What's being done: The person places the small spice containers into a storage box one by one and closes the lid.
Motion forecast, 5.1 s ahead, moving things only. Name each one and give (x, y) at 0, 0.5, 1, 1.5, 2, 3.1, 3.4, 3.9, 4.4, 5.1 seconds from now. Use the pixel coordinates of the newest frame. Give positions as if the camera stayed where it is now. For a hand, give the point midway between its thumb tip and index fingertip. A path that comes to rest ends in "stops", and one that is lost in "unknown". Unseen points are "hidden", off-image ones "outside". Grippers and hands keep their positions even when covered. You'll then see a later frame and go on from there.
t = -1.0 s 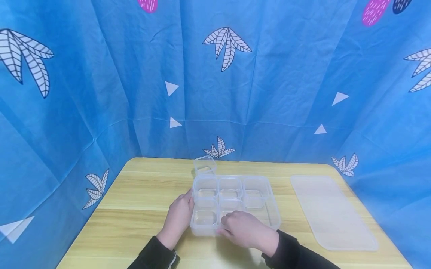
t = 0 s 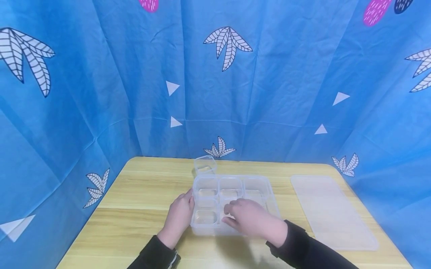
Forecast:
small clear spice container: (205, 166) (205, 166) (205, 166) (205, 166) (204, 167) (205, 167) (205, 167) (207, 167) (209, 166) (216, 162)
right hand: (221, 219) (220, 207) (212, 188) (207, 173) (204, 168) (201, 173) (203, 173) (204, 173) (201, 169) (206, 160)

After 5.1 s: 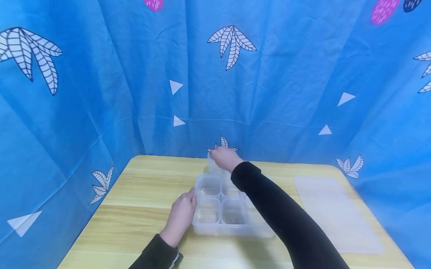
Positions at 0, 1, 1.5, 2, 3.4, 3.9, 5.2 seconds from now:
small clear spice container: (218, 161) (229, 155) (243, 163) (252, 172) (261, 201) (265, 205) (263, 211)
right hand: (208, 159) (221, 153) (237, 163) (248, 173) (262, 206) (261, 212) (258, 223)

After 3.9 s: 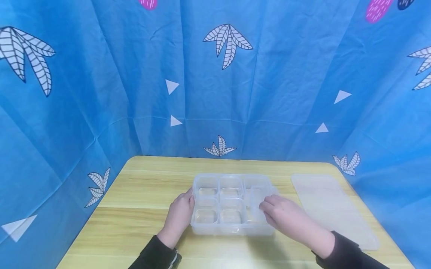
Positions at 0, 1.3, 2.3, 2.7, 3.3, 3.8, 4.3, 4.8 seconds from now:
right hand: (260, 212) (257, 223) (258, 225) (258, 224) (258, 221) (264, 211) (284, 199) (310, 198)

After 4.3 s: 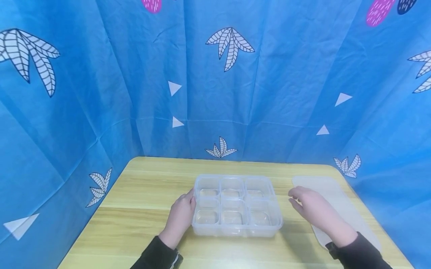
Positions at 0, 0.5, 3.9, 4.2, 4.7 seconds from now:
right hand: (285, 200) (311, 199) unknown

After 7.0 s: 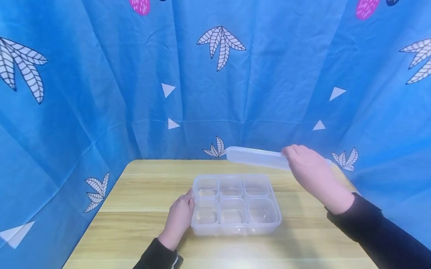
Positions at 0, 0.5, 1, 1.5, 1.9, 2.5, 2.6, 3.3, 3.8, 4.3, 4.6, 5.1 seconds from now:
translucent storage box lid: (276, 160) (255, 166) (242, 181) (237, 190) (236, 195) stops
right hand: (285, 157) (261, 166) (247, 183) (241, 205) (241, 216) (243, 219) (243, 219) (255, 204) (266, 190) (270, 188) stops

